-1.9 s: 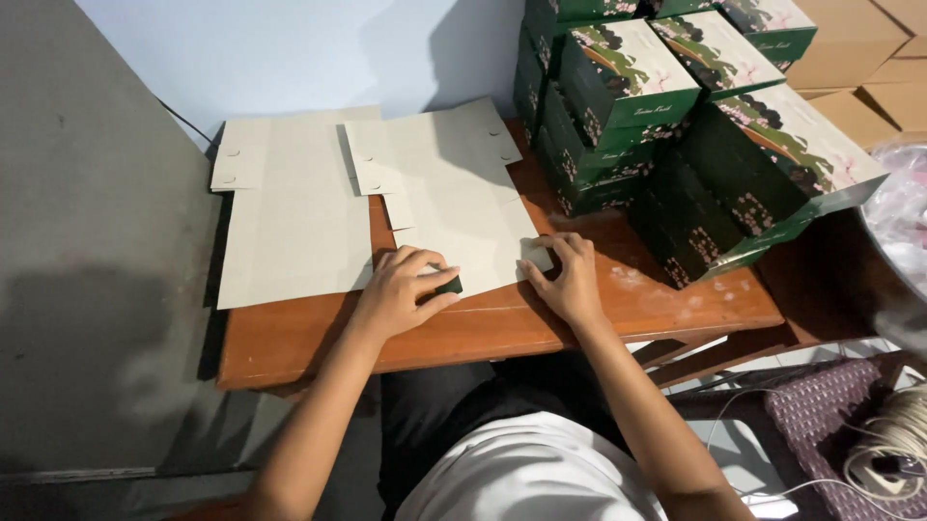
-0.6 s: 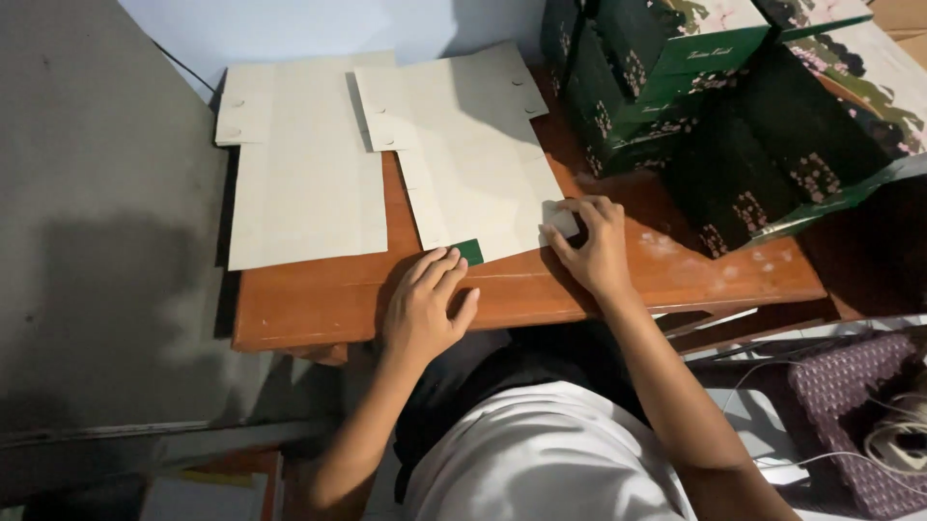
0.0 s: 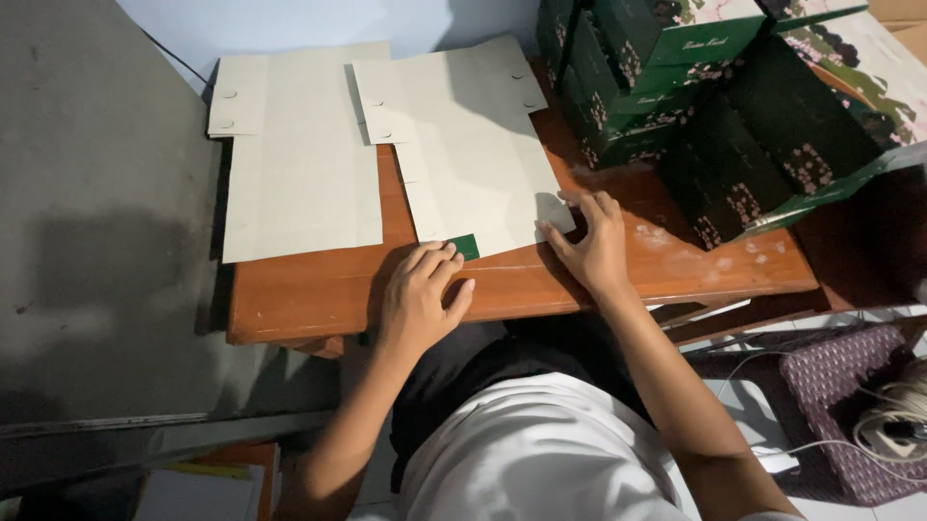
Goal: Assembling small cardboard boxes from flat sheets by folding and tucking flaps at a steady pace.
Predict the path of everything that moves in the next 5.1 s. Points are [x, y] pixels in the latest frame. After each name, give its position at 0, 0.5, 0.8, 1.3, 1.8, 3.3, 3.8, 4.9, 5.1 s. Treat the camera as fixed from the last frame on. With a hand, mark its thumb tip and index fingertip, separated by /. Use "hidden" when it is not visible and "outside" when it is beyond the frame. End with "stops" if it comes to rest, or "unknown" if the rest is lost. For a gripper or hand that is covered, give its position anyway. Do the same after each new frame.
green printed cardboard box blank with white inside: [461, 145] [482, 169] [482, 173] [474, 157] [473, 167] [496, 200] [488, 194] [506, 246] [502, 231]
left hand: [475, 280]/[463, 259] [479, 288]/[458, 262] [463, 291]/[473, 263] [468, 249]/[468, 236] [482, 270]/[483, 254] [468, 208]/[447, 167] [502, 270]/[493, 237] [451, 298]/[458, 283] [437, 267]/[459, 252]
right hand: [549, 228]/[562, 202] [556, 269]/[572, 245] [539, 292]/[542, 252] [532, 236]/[538, 224] [525, 249]/[529, 242] [549, 193]/[563, 165] [500, 266]/[510, 207] [562, 282]/[566, 272] [567, 268]/[565, 248]

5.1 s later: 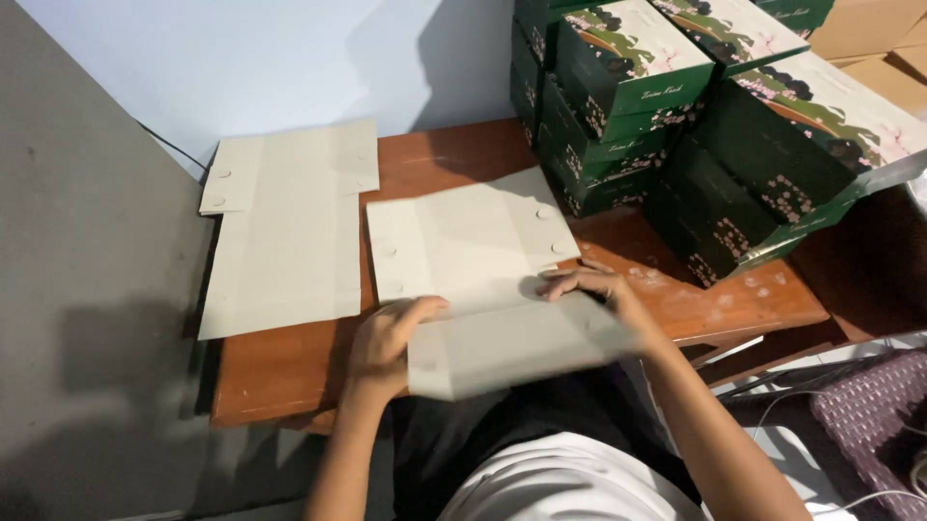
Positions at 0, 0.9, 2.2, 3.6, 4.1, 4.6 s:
green printed cardboard box blank with white inside: [485, 287] [470, 250] [474, 267] [479, 340] [480, 334] [489, 315]
left hand: [424, 328]/[444, 312] [467, 306]/[447, 281] [430, 342]/[425, 366] [474, 282]/[470, 244] [432, 292]/[415, 250] [416, 234]/[399, 218]
right hand: [555, 319]/[550, 299] [479, 300]/[483, 251] [544, 298]/[546, 259] [484, 283]/[468, 234] [529, 274]/[526, 221] [540, 266]/[555, 191]

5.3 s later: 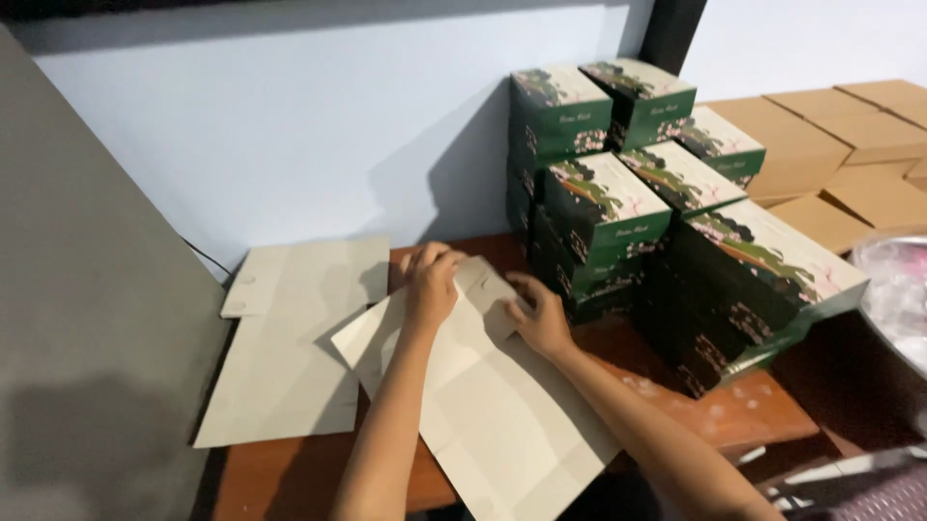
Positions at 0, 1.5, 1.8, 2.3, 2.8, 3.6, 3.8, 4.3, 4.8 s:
left hand: [454, 273]/[465, 260] [454, 324]/[461, 306] [440, 327]/[435, 323] [433, 334]/[426, 323] [431, 336]/[422, 327] [441, 336]/[438, 329] [434, 341]/[435, 341] [437, 341]/[431, 349] [438, 340]/[440, 351]
right hand: [504, 303]/[508, 276] [484, 315]/[478, 304] [543, 405]/[564, 406] [546, 381]/[553, 392] [544, 371]/[558, 379] [518, 385]/[538, 373] [522, 380]/[539, 358] [466, 382]/[461, 337] [433, 375]/[434, 340]

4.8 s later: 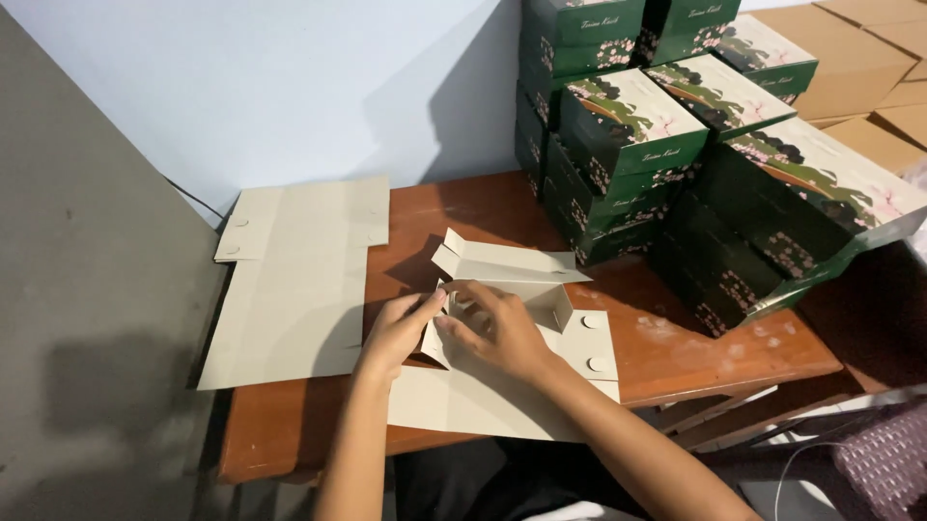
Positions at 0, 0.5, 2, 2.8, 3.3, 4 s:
left hand: [448, 289]/[450, 301] [444, 303]/[445, 314] [442, 306]/[439, 304] [443, 310]/[440, 308] [439, 313]/[437, 308] [539, 287]/[508, 259]
right hand: [444, 325]/[444, 289] [456, 317]/[458, 300] [452, 327]/[448, 311] [451, 303]/[443, 307] [444, 308]/[444, 316] [570, 317]/[584, 307]

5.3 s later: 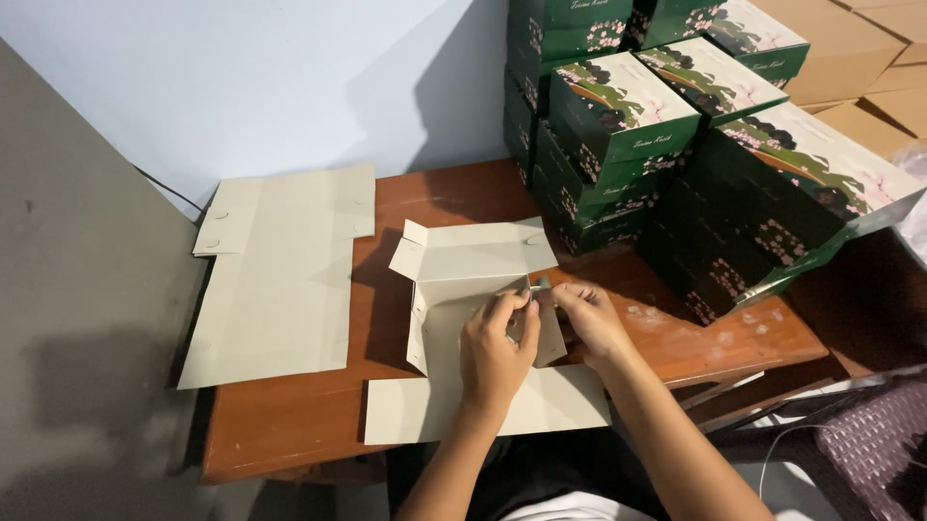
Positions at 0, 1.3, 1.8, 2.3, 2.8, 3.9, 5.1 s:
green printed cardboard box blank with white inside: [475, 327] [476, 317] [481, 324] [471, 305] [476, 277] [466, 262] [465, 273]
left hand: [531, 304]/[528, 305] [498, 361]/[479, 337] [465, 423]/[444, 403] [424, 360]/[399, 320] [419, 304]/[393, 267] [523, 297]/[520, 288] [532, 316]/[520, 312]
right hand: [543, 296]/[547, 310] [571, 384]/[589, 319] [560, 388]/[557, 357] [544, 343]/[552, 307] [530, 299]/[541, 285] [535, 292]/[529, 296] [529, 296]/[527, 305]

